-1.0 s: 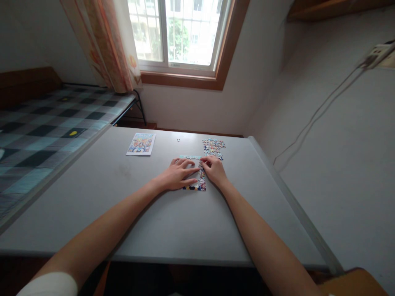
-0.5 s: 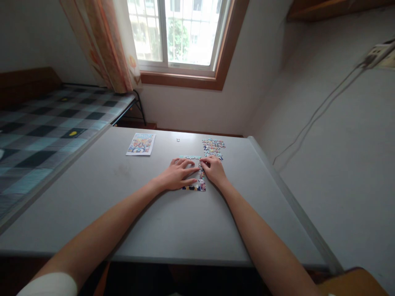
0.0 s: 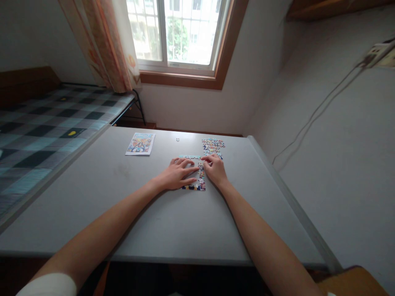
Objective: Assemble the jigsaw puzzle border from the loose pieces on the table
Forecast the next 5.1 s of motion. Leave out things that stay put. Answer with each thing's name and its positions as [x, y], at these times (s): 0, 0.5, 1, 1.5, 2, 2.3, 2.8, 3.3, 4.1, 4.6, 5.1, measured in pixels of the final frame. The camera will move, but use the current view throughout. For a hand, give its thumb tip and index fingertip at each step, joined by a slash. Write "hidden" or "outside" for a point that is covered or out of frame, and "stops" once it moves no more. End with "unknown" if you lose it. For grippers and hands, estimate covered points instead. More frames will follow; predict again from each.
pale jigsaw corner piece: [178, 140] [178, 140] [178, 140] [178, 140] [178, 140] [178, 140] [177, 140] [177, 140] [197, 154] [201, 158] [202, 159]
left hand: [196, 180]/[201, 170] [196, 181]/[201, 170] [196, 180]/[201, 170] [196, 180]/[201, 170] [184, 159]/[185, 151] [178, 150]/[178, 141] [178, 140]/[176, 139] [179, 141]/[176, 139] [194, 155]/[194, 154] [194, 162]/[196, 161] [198, 171]/[201, 166]

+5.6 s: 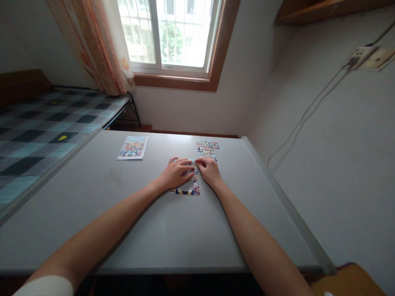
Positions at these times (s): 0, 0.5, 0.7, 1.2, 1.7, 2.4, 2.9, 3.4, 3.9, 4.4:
left hand: [194, 174]/[197, 170] [193, 176]/[197, 168] [193, 176]/[197, 168] [193, 175]/[196, 165] [193, 175]/[196, 165] [193, 174]/[196, 165] [193, 175]/[196, 166] [194, 174]/[196, 166] [195, 174]/[196, 165] [185, 163]/[190, 158]

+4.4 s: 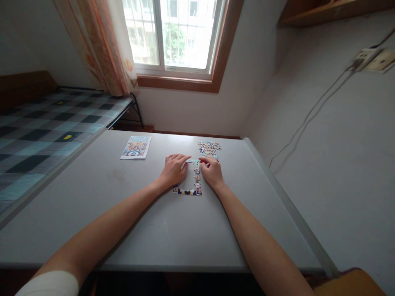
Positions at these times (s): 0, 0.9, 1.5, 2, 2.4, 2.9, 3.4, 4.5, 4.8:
rectangular jigsaw puzzle border: [188, 178] [187, 178] [189, 171] [190, 171] [188, 170] [184, 167] [180, 163] stops
left hand: [187, 164]/[192, 158] [196, 176]/[199, 171] [195, 177]/[198, 164] [184, 174]/[184, 159] [179, 188]/[184, 171] [174, 180]/[179, 171] [173, 175]/[176, 167] [171, 175]/[172, 162] [171, 175]/[172, 163]
right hand: [203, 163]/[197, 159] [205, 162]/[200, 159] [204, 162]/[198, 160] [202, 163]/[197, 161] [200, 164]/[194, 164] [192, 167]/[190, 163] [193, 168]/[189, 166] [193, 169]/[198, 176] [193, 169]/[199, 176]

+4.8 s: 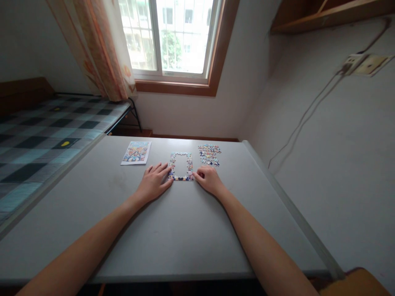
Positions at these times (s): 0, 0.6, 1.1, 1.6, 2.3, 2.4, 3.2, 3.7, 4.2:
right hand: [193, 173]/[200, 179] [194, 173]/[199, 180] [194, 173]/[199, 180] [194, 173]/[199, 180] [193, 173]/[199, 180] [193, 173]/[199, 180] [212, 167]/[209, 155] [211, 167]/[208, 158] [211, 167]/[209, 162]

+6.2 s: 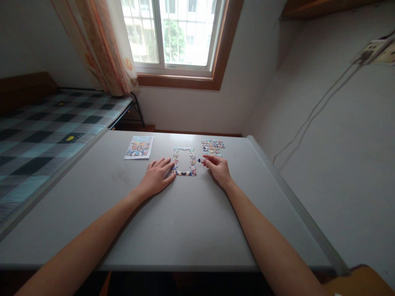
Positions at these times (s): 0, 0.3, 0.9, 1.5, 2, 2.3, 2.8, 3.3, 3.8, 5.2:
dark blue and white jigsaw piece: [199, 160] [199, 161] [199, 161] [198, 162] [191, 166] [184, 171] stops
left hand: [175, 174]/[177, 162] [175, 174]/[176, 163] [175, 173]/[177, 164] [176, 175]/[179, 167] [178, 178]/[181, 171] [178, 178]/[182, 174] [178, 178]/[182, 174] [178, 177]/[183, 175] [178, 177]/[182, 174] [179, 178]/[186, 176]
right hand: [204, 160]/[203, 157] [204, 160]/[202, 159] [203, 161]/[202, 160] [201, 161]/[201, 162] [196, 165]/[194, 166] [188, 170]/[186, 171] [184, 171]/[182, 172] [183, 173]/[182, 172] [186, 174]/[183, 174] [192, 173]/[183, 175]

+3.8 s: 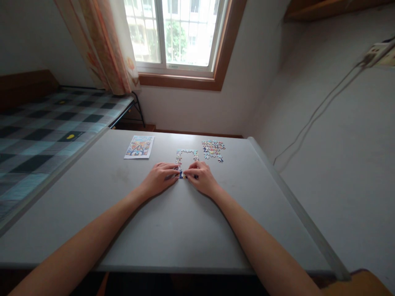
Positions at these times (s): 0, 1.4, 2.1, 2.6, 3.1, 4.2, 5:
right hand: [186, 174]/[183, 174] [191, 173]/[183, 175] [197, 168]/[190, 166] [195, 171]/[190, 171] stops

